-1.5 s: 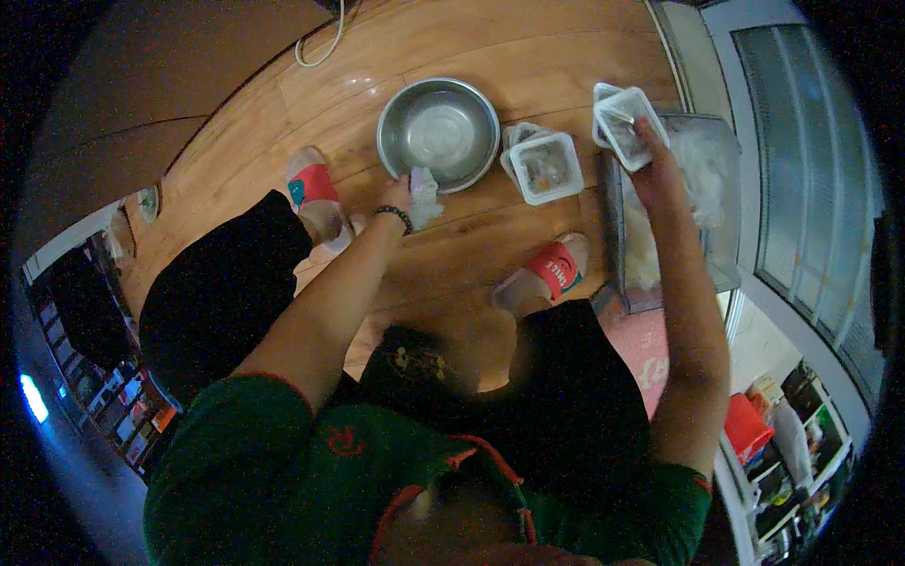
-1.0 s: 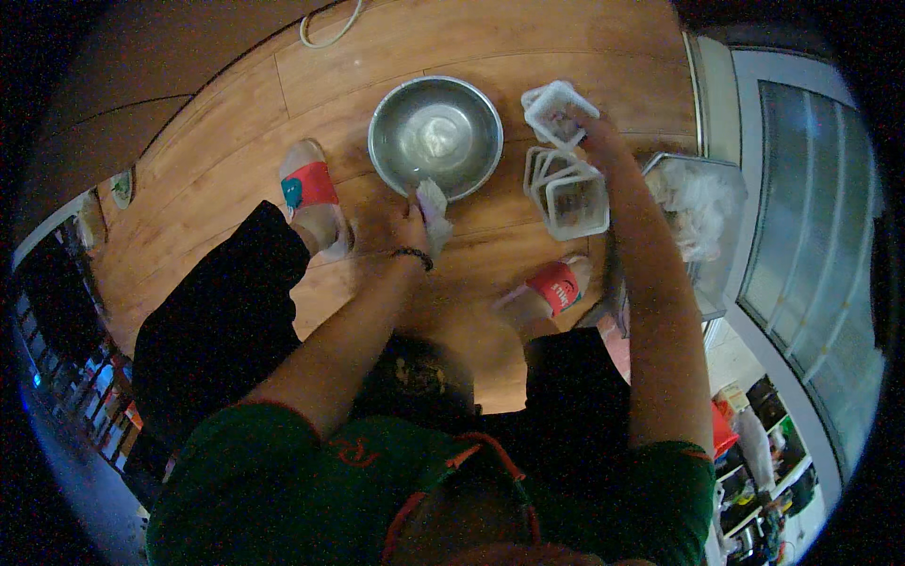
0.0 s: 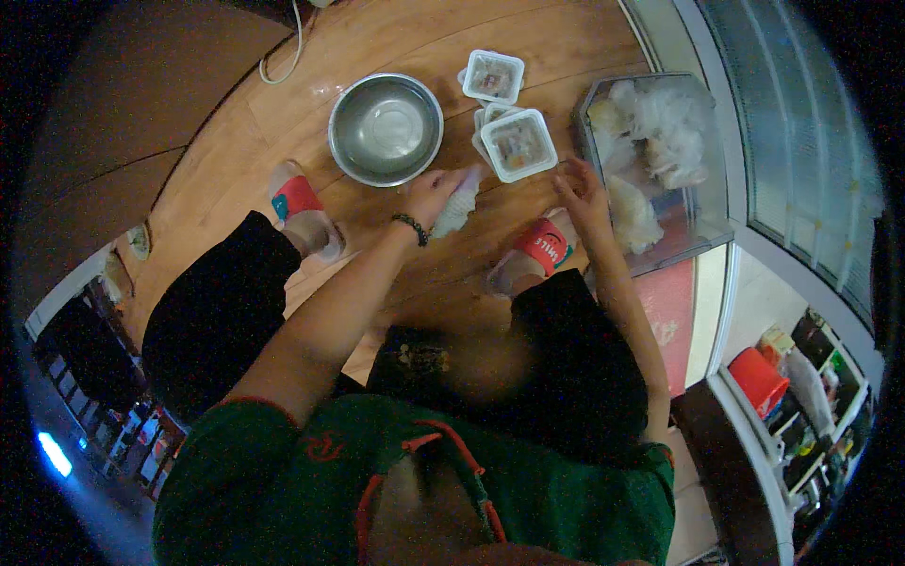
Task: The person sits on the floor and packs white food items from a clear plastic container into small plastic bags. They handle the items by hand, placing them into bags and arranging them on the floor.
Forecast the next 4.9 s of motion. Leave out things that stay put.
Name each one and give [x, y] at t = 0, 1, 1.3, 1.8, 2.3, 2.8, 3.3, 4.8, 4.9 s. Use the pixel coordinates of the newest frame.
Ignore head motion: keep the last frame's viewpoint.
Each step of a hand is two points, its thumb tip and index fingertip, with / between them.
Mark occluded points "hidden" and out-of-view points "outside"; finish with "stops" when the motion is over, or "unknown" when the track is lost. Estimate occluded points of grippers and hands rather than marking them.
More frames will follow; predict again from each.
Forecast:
purple and white cloth: [457, 205] [470, 181] [471, 184] [454, 122] [521, 159] [503, 189] [377, 158] [397, 239] [399, 241]
yellow-edged zip bag of pale food: [635, 216] [635, 216] [635, 216] [635, 216] [635, 216] [635, 216] [635, 216] [609, 166] [604, 165]
left hand: [453, 177]/[455, 180] [478, 149]/[471, 157] [474, 152]/[471, 158] [456, 84]/[456, 93] [512, 156]/[514, 146] [492, 160]/[501, 161] [368, 133]/[362, 141] [387, 203]/[392, 207] [388, 205]/[393, 208]
right hand: [558, 179]/[566, 161] [534, 84]/[533, 81] [538, 137]/[536, 134] [573, 131]/[569, 124] [526, 174]/[521, 160] [552, 191]/[544, 182] [637, 203]/[651, 189] [636, 194]/[633, 178] [632, 192]/[628, 178]

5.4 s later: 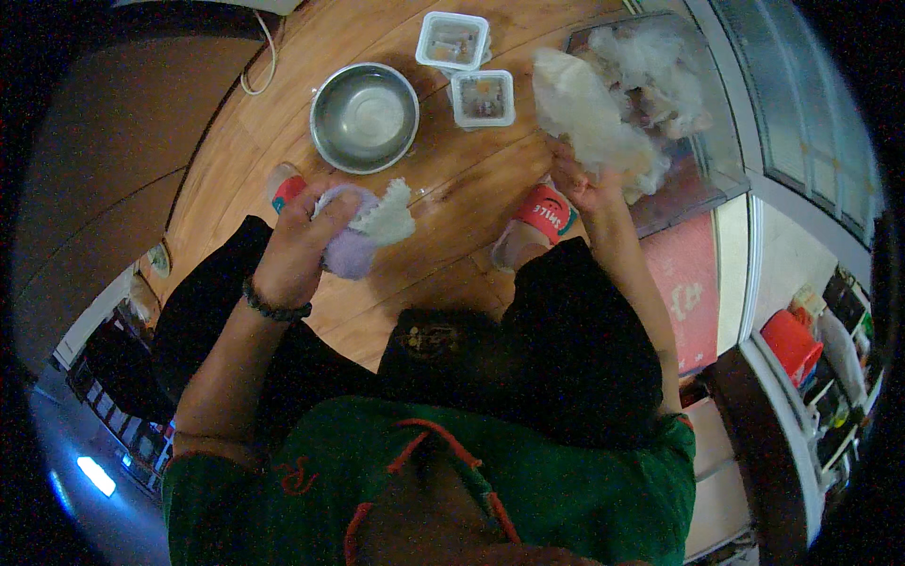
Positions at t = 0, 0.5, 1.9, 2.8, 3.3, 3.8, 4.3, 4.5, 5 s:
purple and white cloth: [363, 228] [358, 230] [367, 232] [385, 259] [376, 253] [392, 243] [387, 248] stops
yellow-edged zip bag of pale food: [583, 110] [539, 133] [494, 147] stops
small clear bag of food: [643, 167] [643, 167] [633, 157] [461, 178] [450, 200] stops
plastic bag of pinkish food: [673, 110] [673, 110] [673, 110] [673, 110] [673, 110] [670, 101] [646, 162] [654, 152] [585, 73]
left hand: [351, 194]/[365, 197] [350, 198]/[362, 200] [357, 201]/[367, 202] [389, 246]/[382, 230] [377, 241]/[371, 230] [392, 233]/[383, 224] [390, 230]/[382, 222] [387, 232]/[379, 222] [385, 238]/[378, 225]
right hand: [594, 128]/[570, 133] [570, 138]/[547, 152] [644, 169]/[657, 147] [491, 174]/[483, 159] [466, 195]/[452, 169] [667, 124]/[674, 106] [675, 169]/[680, 168] [688, 167]/[689, 161] [637, 64]/[637, 51]

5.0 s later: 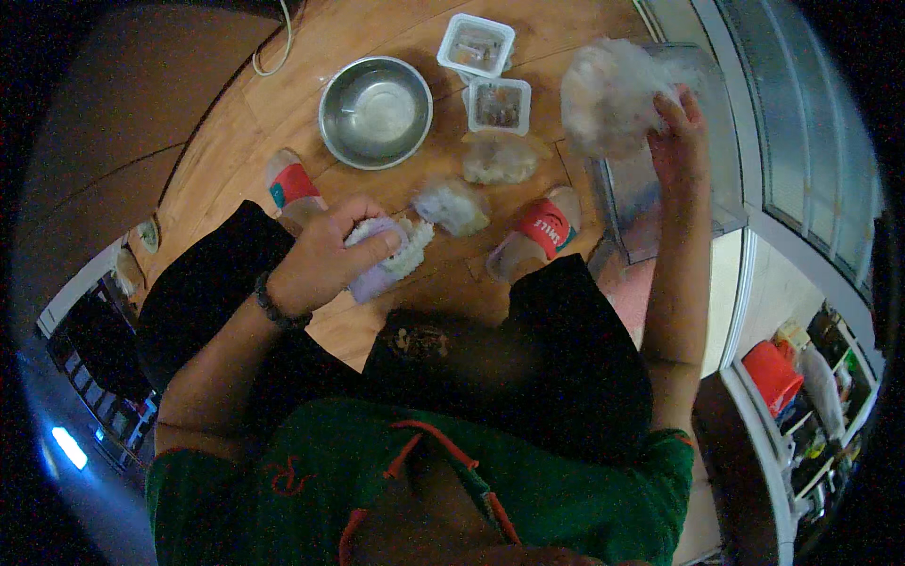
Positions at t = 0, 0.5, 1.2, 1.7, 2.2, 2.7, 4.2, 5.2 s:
plastic bag of pinkish food: [611, 99] [538, 9] [550, 25] stops
thin white plastic bag of food: hidden [675, 77] [672, 95] [676, 177] [681, 174] [691, 177] [529, 11] outside
white plastic bag of brownish meat: hidden hidden [651, 94] [630, 198] stops
right hand: [661, 97]/[662, 83] [544, 8]/[553, 5] [667, 121]/[677, 110] [652, 219]/[664, 197] [673, 182]/[702, 177] [712, 187]/[699, 163] [548, 47]/[559, 18] [610, 126]/[610, 98]

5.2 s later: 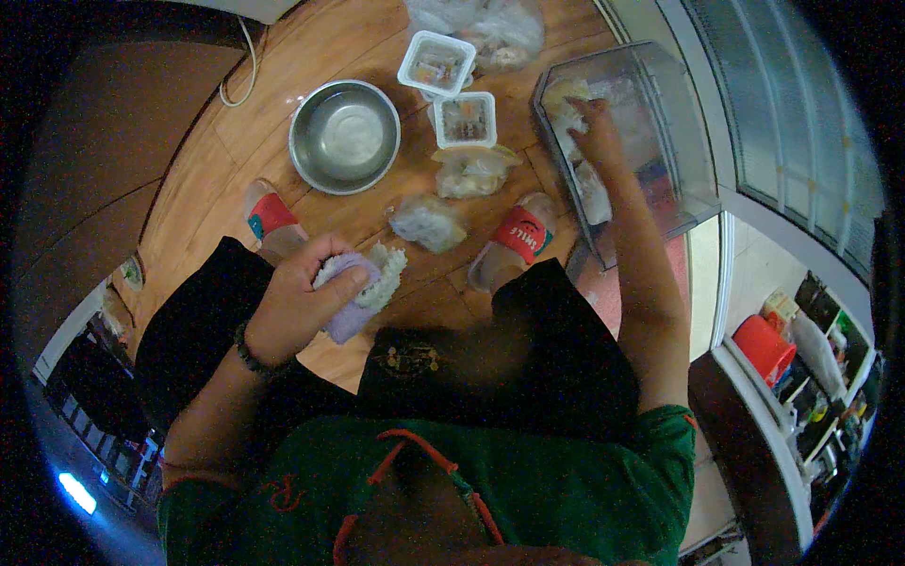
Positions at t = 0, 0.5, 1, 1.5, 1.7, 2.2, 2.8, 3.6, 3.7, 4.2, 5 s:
purple and white cloth: [361, 289] [365, 286] [370, 283] [369, 281] [371, 280] [376, 279] [370, 269] [363, 262] [360, 262] [358, 283] [345, 283]
plastic bag of yellowish food: [566, 102] [569, 104] [588, 114] [605, 115] [612, 110] [608, 106] [612, 125] [564, 105] [556, 101] [537, 91] [489, 40]
left hand: [364, 276]/[359, 265] [369, 274]/[360, 265] [374, 267]/[367, 261] [373, 269]/[364, 258] [377, 266]/[368, 256] [378, 265]/[370, 254] [373, 255]/[365, 245] [365, 236]/[368, 223] [366, 241]/[368, 227] [363, 266]/[367, 254] [340, 271]/[345, 259]
right hand: [575, 126]/[574, 98] [589, 120]/[594, 123] [616, 102]/[610, 105] [627, 122]/[621, 124] [632, 136]/[633, 142] [618, 118]/[645, 99] [649, 114]/[639, 116] [582, 81]/[552, 65] [591, 82]/[548, 67] [563, 99]/[561, 85] [613, 146]/[629, 124]

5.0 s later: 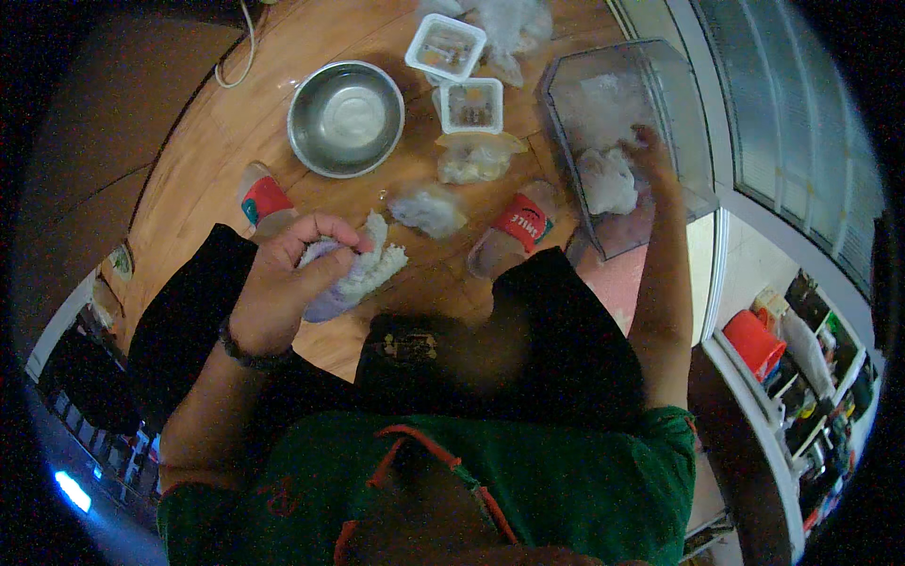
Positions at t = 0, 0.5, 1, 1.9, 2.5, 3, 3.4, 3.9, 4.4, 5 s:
purple and white cloth: [353, 269] [378, 254] [383, 247] [400, 274] [260, 324] [197, 347] [170, 325] [176, 315] [194, 304] [212, 268]
white plastic bag of brownish meat: [607, 181] [610, 178] [634, 148] [557, 272] hidden hidden hidden hidden hidden hidden
left hand: [349, 257]/[354, 244] [373, 241]/[378, 229] [385, 230]/[385, 219] [405, 206]/[444, 185] [160, 287]/[159, 112] [122, 351]/[86, 152] [90, 286]/[96, 196] [94, 264]/[108, 189] [100, 241]/[123, 156] [117, 185]/[159, 131]
right hand: [616, 139]/[632, 118] [621, 183]/[624, 174] [652, 145]/[636, 123] [634, 150]/[631, 139] unknown

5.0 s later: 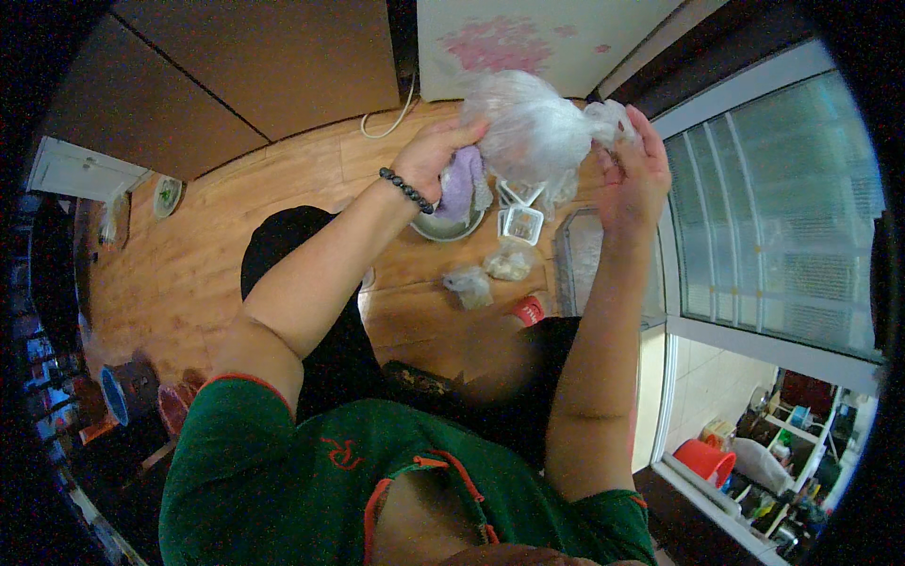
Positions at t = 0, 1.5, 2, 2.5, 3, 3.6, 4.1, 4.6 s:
purple and white cloth: [461, 184] [457, 198] [457, 194] [441, 210] [464, 205] [442, 164] [439, 170] [426, 161]
white plastic bag of brownish meat: [530, 127] [526, 148] [530, 143] [525, 143] [511, 146] [488, 116] [485, 135] [487, 137]
left hand: [483, 123]/[494, 126] [495, 133]/[512, 139] [487, 130]/[505, 133] [495, 145]/[497, 154] [504, 126]/[508, 121] [459, 90]/[477, 84] [478, 110]/[493, 107] [459, 90]/[462, 93]
right hand: [616, 133]/[625, 113] [581, 138]/[583, 136] [615, 123]/[578, 111] [554, 152]/[553, 126] [523, 153]/[535, 126] [526, 159]/[527, 131] [483, 155]/[492, 132] [508, 153]/[508, 133]

